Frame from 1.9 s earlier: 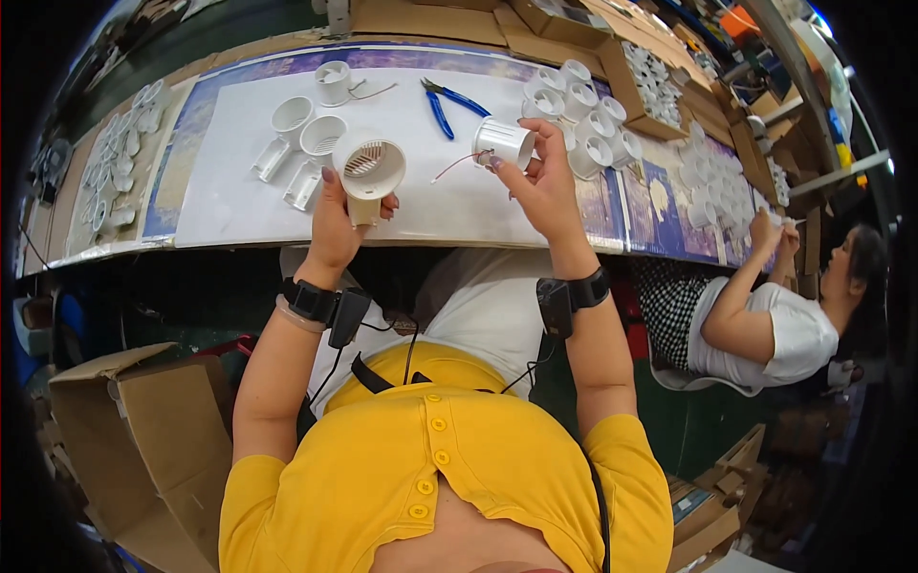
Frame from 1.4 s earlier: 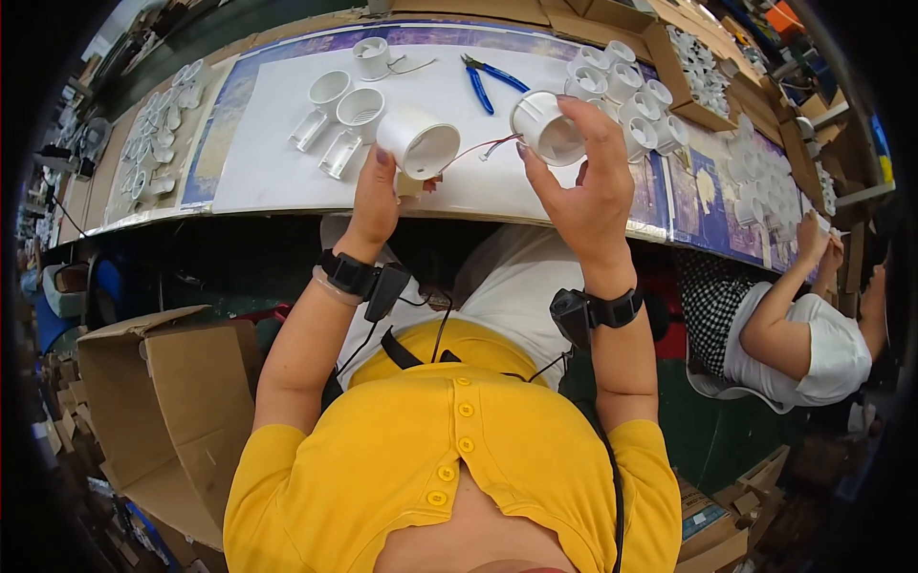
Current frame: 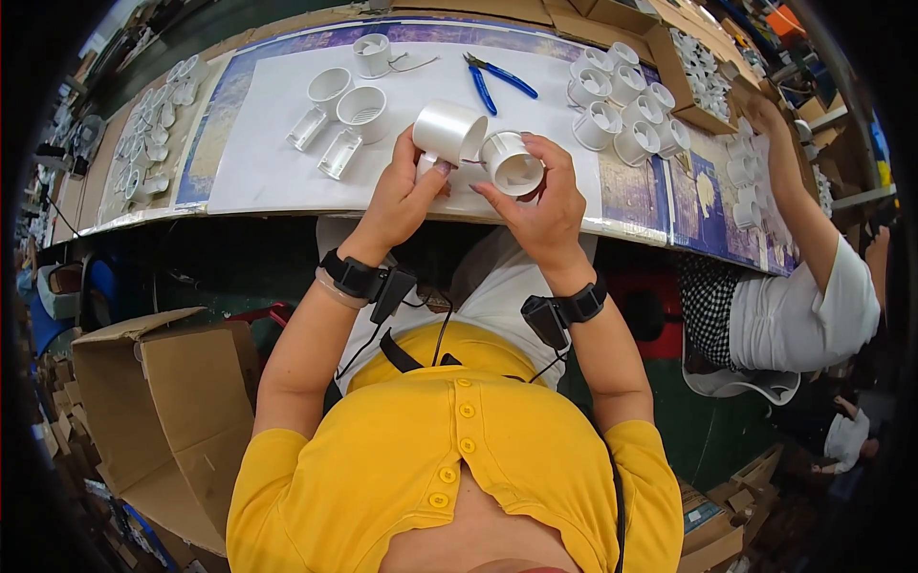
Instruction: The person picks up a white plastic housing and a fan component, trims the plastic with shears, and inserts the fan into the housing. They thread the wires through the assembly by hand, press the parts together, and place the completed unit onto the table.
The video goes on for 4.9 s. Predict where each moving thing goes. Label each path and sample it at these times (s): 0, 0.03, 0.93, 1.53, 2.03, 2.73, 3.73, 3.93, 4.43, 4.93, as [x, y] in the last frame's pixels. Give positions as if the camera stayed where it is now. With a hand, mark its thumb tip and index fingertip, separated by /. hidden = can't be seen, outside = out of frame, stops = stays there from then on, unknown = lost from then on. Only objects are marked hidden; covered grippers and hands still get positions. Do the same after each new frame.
white cylindrical fan component with wires: [511, 163] [512, 165] [503, 180] [489, 172] [495, 186] [468, 184] stops
left hand: [442, 169]/[434, 126] [443, 170]/[435, 127] [439, 161]/[433, 127] [437, 159]/[416, 126] [443, 160]/[437, 136] [439, 146]/[435, 118] [429, 157]/[433, 121] [429, 156]/[433, 120] [430, 155]/[442, 126] [433, 148]/[440, 125]
right hand: [484, 183]/[531, 143] [484, 184]/[531, 144] [501, 206]/[497, 154] [499, 192]/[505, 146] [489, 205]/[499, 153] [471, 148]/[467, 139] [463, 152]/[460, 140] [461, 149]/[459, 139] [456, 150]/[452, 142] [463, 159]/[456, 147]

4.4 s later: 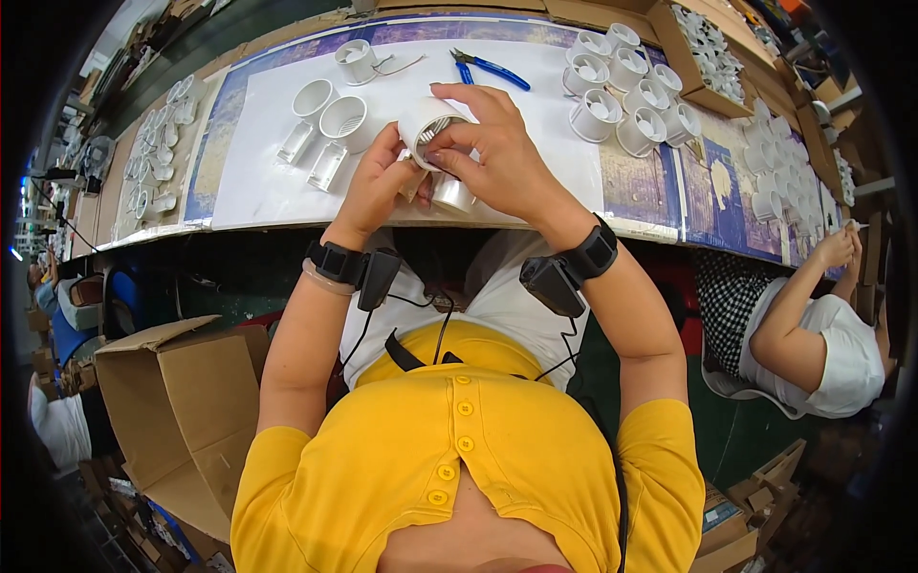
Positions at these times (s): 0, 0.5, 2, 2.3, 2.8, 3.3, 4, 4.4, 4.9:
white plastic housing with handle: [427, 130] [433, 131] [438, 126] [440, 125] [440, 122] [437, 123] [437, 124] [448, 146] [457, 148]
white cylindrical fan component with wires: [453, 193] [453, 193] [453, 193] [453, 193] [453, 193] [453, 193] [481, 146] [464, 134] [459, 130]
left hand: [417, 160]/[429, 128] [418, 153]/[427, 127] [423, 158]/[431, 138] [427, 154]/[431, 136] [427, 154]/[431, 138] [421, 152]/[424, 130] [434, 151]/[431, 137] [444, 162]/[451, 146] [438, 170]/[428, 148]
right hand: [440, 155]/[435, 146] [446, 164]/[437, 152] [448, 162]/[441, 153] [451, 160]/[440, 148] [451, 164]/[442, 150] [461, 154]/[461, 108] [476, 152]/[468, 106] [466, 153]/[440, 114] [459, 143]/[434, 107]

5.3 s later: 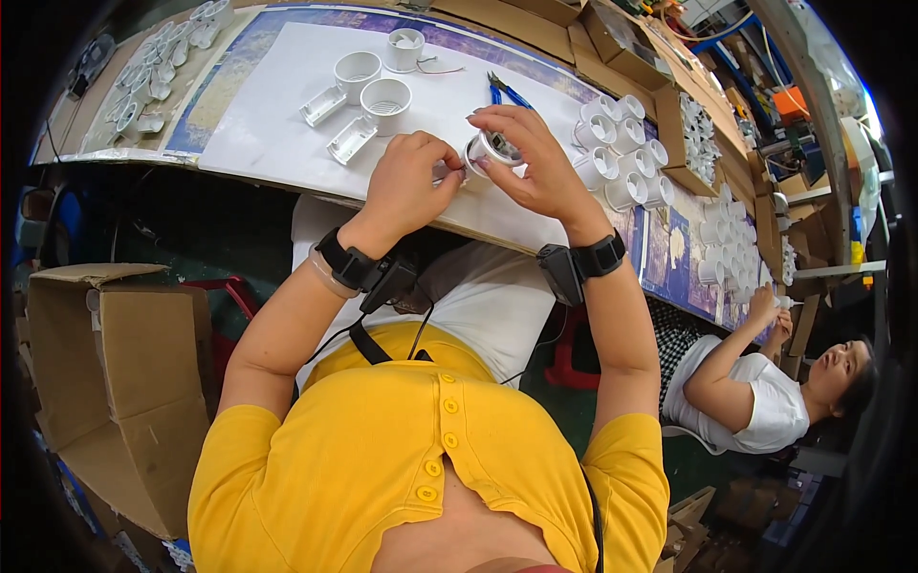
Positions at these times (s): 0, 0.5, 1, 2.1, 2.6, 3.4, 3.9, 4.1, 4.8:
white plastic housing with handle: [478, 163] [479, 169] [484, 173] [465, 190] [466, 192] [456, 198] [453, 197] [449, 193] [447, 189]
left hand: [455, 175]/[450, 167] [446, 177]/[448, 172] [429, 183]/[429, 176] [470, 144]/[486, 141] [470, 145]/[484, 136] [469, 161]/[490, 145] [469, 154]/[488, 147] [459, 146]/[483, 150] [455, 145]/[478, 142]
right hand: [490, 162]/[476, 123] [496, 184]/[474, 131] [492, 187]/[468, 140] [487, 155]/[459, 138] [487, 156]/[460, 141] [472, 192]/[468, 179] [469, 193]/[468, 181] [470, 191]/[474, 180] [468, 195]/[469, 189]

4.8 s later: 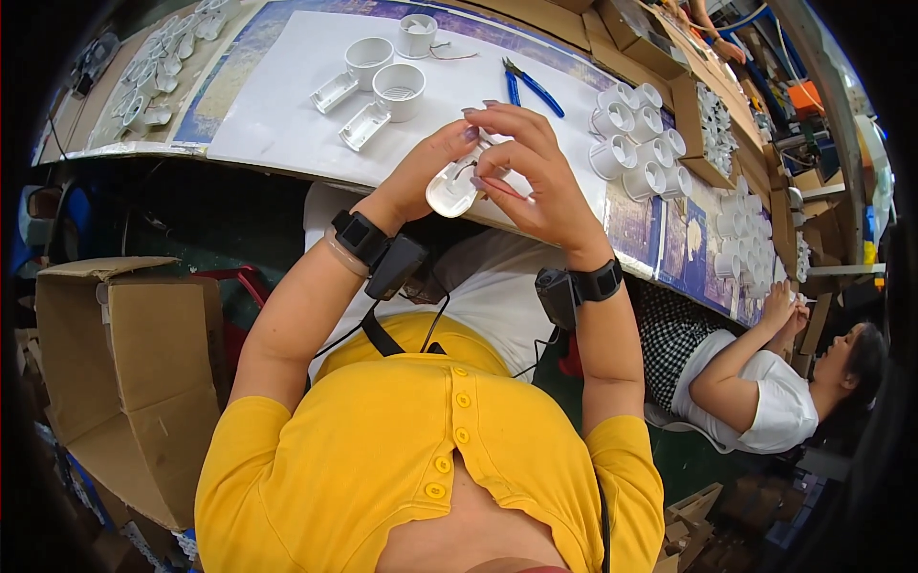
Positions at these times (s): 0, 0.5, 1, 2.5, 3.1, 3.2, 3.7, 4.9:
white plastic housing with handle: [462, 176] [485, 170] [490, 167] [480, 189] [478, 191] stops
left hand: [470, 131]/[493, 128] [478, 139]/[487, 118] [483, 153]/[487, 126] [485, 213]/[497, 164] [485, 212]/[500, 160] [484, 215]/[500, 161] [485, 220]/[493, 157] [484, 225]/[491, 164]
right hand: [484, 181]/[485, 175] [500, 182]/[501, 182] [503, 172]/[505, 171] [518, 179]/[527, 195] [493, 167]/[509, 193] [495, 158]/[511, 185] [529, 186]/[518, 176] [501, 173]/[491, 163]

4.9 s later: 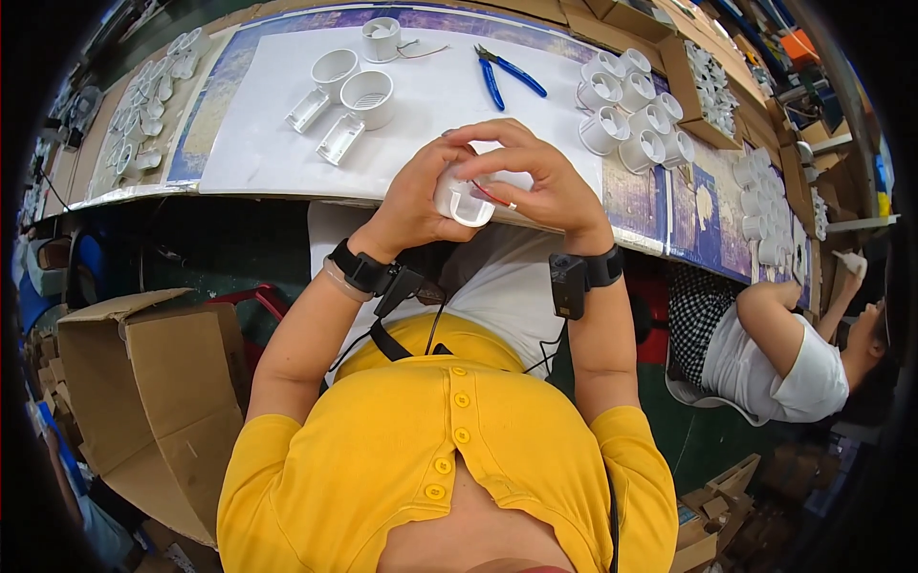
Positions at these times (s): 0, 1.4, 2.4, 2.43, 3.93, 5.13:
white plastic housing with handle: [462, 195] [455, 162] [478, 163] [477, 163] [467, 155] [513, 137]
left hand: [476, 221]/[472, 158] [479, 181]/[443, 117] [464, 158]/[464, 114] [458, 156]/[462, 116] [445, 144]/[454, 108] [478, 150]/[482, 113]
right hand: [479, 166]/[467, 158] [494, 130]/[468, 115] [526, 119]/[496, 119] [524, 119]/[492, 120] [533, 133]/[479, 112] [565, 124]/[542, 81]

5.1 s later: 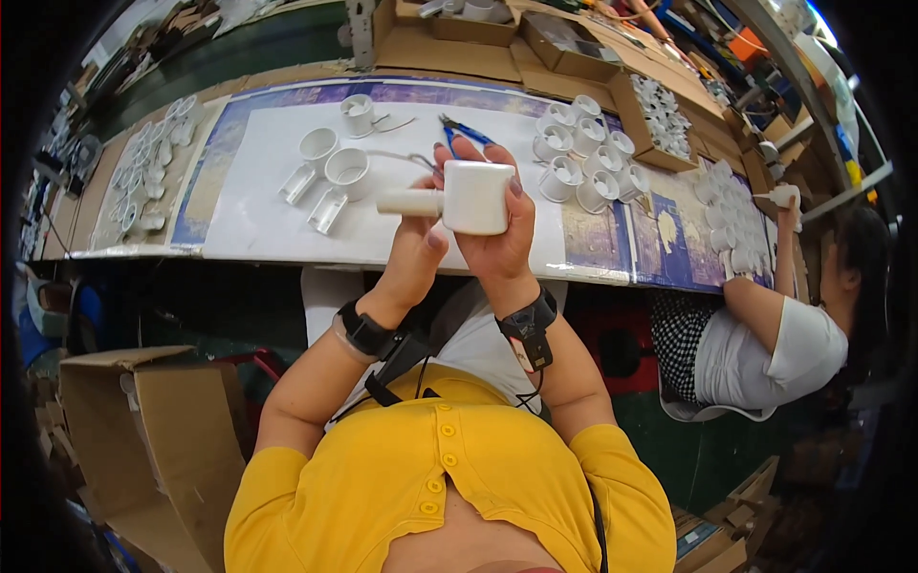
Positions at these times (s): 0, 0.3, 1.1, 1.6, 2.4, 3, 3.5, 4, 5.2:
white plastic housing with handle: [472, 198] [445, 217] [427, 223] [440, 218] [439, 201] [438, 210] [440, 206] [397, 183] [172, 161]
left hand: [443, 213]/[446, 179] [449, 215]/[436, 165] [456, 218]/[428, 176] [416, 211]/[417, 173] [402, 191]/[421, 176] [423, 210]/[413, 182] [440, 252]/[380, 157] [412, 209]/[377, 166] [187, 160]/[158, 155]
right hand: [513, 180]/[491, 146] [480, 195]/[461, 163] [471, 191]/[452, 180] [479, 180]/[452, 176] [479, 163]/[447, 160] [494, 193]/[477, 186] [498, 208]/[471, 196] [446, 228]/[442, 200] [456, 241]/[451, 231]

